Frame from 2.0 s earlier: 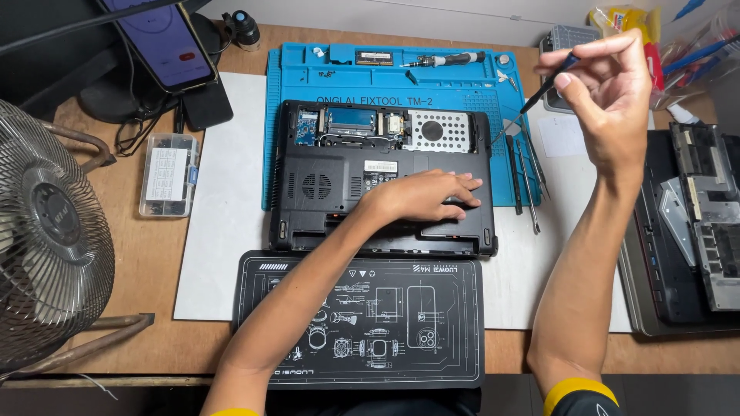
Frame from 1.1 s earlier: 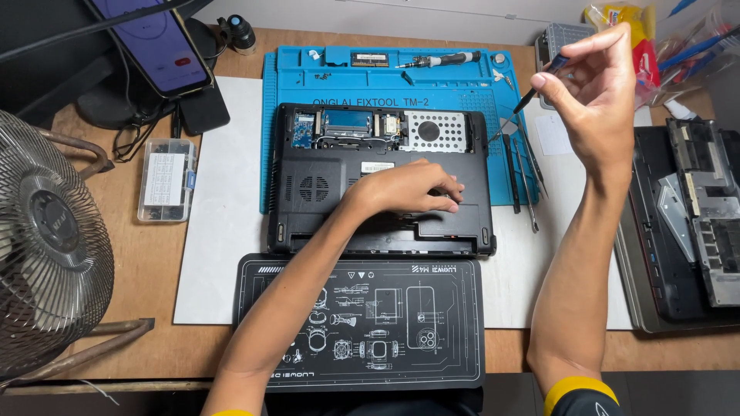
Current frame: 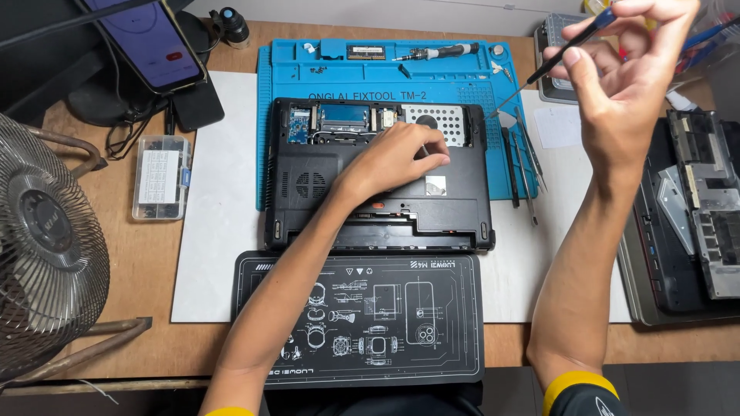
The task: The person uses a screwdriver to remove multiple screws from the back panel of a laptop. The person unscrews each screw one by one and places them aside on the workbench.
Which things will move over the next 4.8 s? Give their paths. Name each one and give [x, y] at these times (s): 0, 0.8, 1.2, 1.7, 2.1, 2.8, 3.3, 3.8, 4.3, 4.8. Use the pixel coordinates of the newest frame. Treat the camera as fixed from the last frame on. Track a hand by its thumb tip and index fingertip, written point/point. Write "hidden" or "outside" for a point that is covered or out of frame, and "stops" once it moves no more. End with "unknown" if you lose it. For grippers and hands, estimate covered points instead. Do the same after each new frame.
black screwdriver with blue cap: [548, 66] [553, 62] [536, 67] [435, 86] [268, 53] [247, 66] stops
left hand: [448, 158]/[444, 163] [450, 131]/[443, 136] [446, 133]/[440, 142] [341, 75]/[356, 63] [259, 64]/[273, 56] [269, 83]/[271, 89] [269, 96]/[276, 91] [265, 83]/[249, 78] [257, 78]/[273, 77] [263, 84]/[273, 80]
right hand: [573, 42]/[622, 21] [595, 33]/[667, 13] [567, 38]/[647, 17] [454, 68]/[511, 45] [277, 31]/[285, 1] [233, 48]/[226, 8] [241, 51]/[228, 31] [221, 68]/[233, 40] [230, 63]/[241, 39] [228, 56]/[234, 40]

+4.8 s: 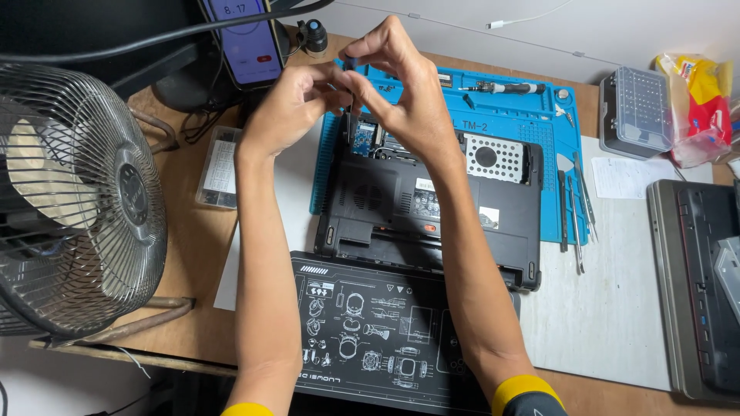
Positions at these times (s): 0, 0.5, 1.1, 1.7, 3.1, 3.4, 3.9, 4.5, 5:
black screwdriver with blue cap: [348, 86] [352, 86] [350, 86] [353, 83] [353, 86] [353, 87] [358, 71] [358, 68] [354, 65]
left hand: [352, 98]/[364, 96] [360, 101]/[359, 98] [364, 103]/[354, 93] [364, 106]/[348, 97] [359, 105]/[350, 103] [356, 101]/[348, 101] [366, 87]/[363, 84] [361, 79]/[363, 75] [353, 74]/[364, 71]
right hand: [344, 72]/[351, 58] [338, 78]/[357, 62] [345, 75]/[357, 63] [341, 79]/[358, 61] [349, 75]/[363, 61] [346, 75]/[360, 61] [364, 57]/[371, 33] [363, 58]/[368, 34] [361, 61]/[357, 27]

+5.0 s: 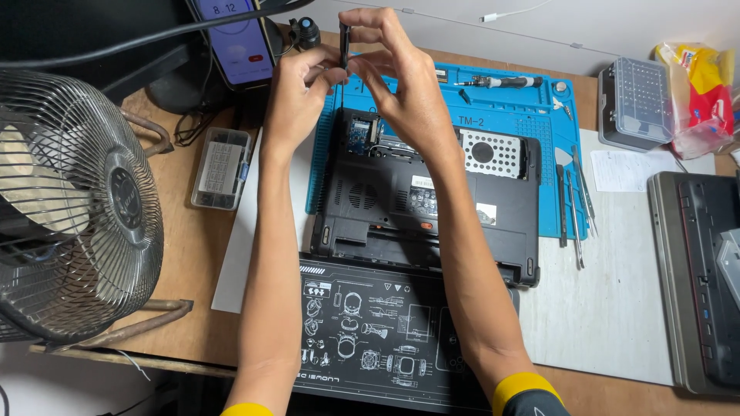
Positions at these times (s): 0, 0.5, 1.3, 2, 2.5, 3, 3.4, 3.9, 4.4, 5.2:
black screwdriver with blue cap: [343, 62] [353, 57] [386, 65] [383, 72] [381, 81] [380, 90] [386, 97] [393, 93] [450, 84] [488, 85]
left hand: [344, 72]/[355, 68] [357, 71]/[367, 66] [386, 73]/[395, 71] [393, 81]/[378, 79] [388, 98]/[385, 95] [375, 102]/[392, 98] [374, 106]/[401, 108] [396, 111]/[394, 108] [451, 93]/[456, 87] [440, 92]/[451, 83]
right hand: [349, 59]/[343, 23] [360, 54]/[354, 17] [390, 47]/[393, 29] [385, 55]/[388, 31] [383, 56]/[387, 30] [374, 67]/[387, 53] [380, 71]/[398, 59] [386, 64]/[399, 65] [452, 52]/[477, 44] [499, 56]/[504, 49]

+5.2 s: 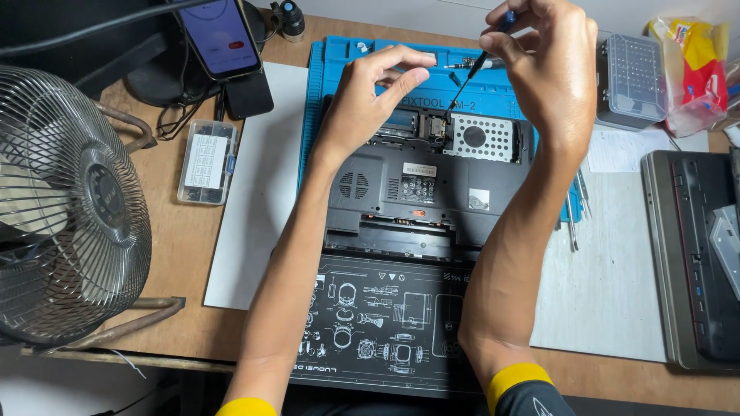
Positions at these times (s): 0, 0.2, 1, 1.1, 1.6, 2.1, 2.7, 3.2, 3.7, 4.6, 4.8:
black screwdriver with blue cap: [476, 66] [480, 67] [475, 65] [474, 62] [474, 55] [513, 133] [482, 201] [488, 204] [491, 198] [488, 191] [491, 197]
left hand: [427, 74]/[438, 65] [425, 72]/[436, 66] [426, 77]/[437, 68] [425, 77]/[437, 70] [435, 86]/[445, 71] [507, 181]/[463, 175] [478, 206]/[488, 203] [490, 222]/[482, 213] [500, 226]/[496, 209] [459, 234]/[471, 194] [444, 219]/[453, 198]
right hand: [487, 35]/[492, 27] [493, 32]/[500, 26] [491, 34]/[492, 22] [484, 33]/[490, 16] [476, 13]/[507, 14] [532, 91]/[592, 89] [486, 189]/[526, 185] [474, 209]/[522, 203] [497, 189]/[532, 186] [487, 194]/[526, 167] [510, 193]/[551, 166]

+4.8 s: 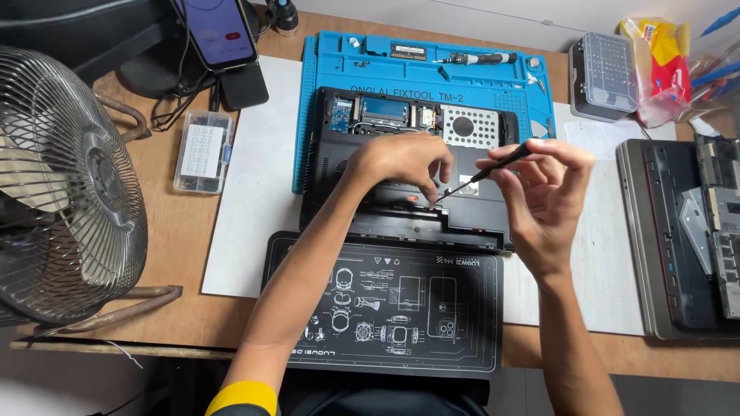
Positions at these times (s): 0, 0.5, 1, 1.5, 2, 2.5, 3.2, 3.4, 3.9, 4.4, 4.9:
black screwdriver with blue cap: [481, 174] [535, 166] [554, 140] [397, 81] [375, 81] [360, 73] [361, 63] [357, 61] [361, 62] [381, 56] [459, 49]
left hand: [436, 205]/[443, 185] [446, 189]/[450, 185] [450, 167]/[447, 167] [384, 116]/[392, 105] [376, 103]/[379, 100] [372, 93]/[364, 88] [375, 85]/[355, 79] [378, 83]/[363, 77] [377, 82]/[368, 71] [380, 87]/[367, 77] [381, 89]/[373, 83]
right hand: [498, 170]/[535, 143] [563, 158]/[622, 155] [585, 128]/[656, 126] [409, 77]/[434, 49] [389, 73]/[408, 46] [363, 57]/[374, 44] [345, 54]/[374, 33] [354, 48]/[366, 33] [363, 48]/[370, 34] [382, 37]/outside [473, 21]/outside

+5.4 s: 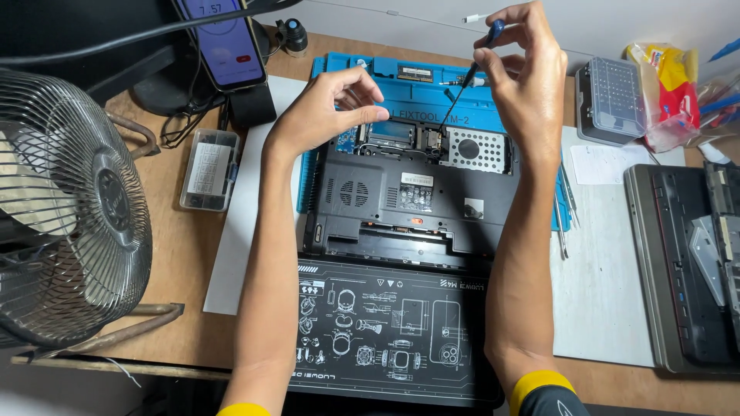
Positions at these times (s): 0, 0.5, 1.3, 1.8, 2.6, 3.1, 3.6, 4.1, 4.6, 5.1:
right hand: [479, 47]/[494, 27] [473, 43]/[510, 25] [473, 37]/[510, 28] [477, 38]/[503, 27] [484, 38]/[505, 30] [467, 40]/[498, 29] stops

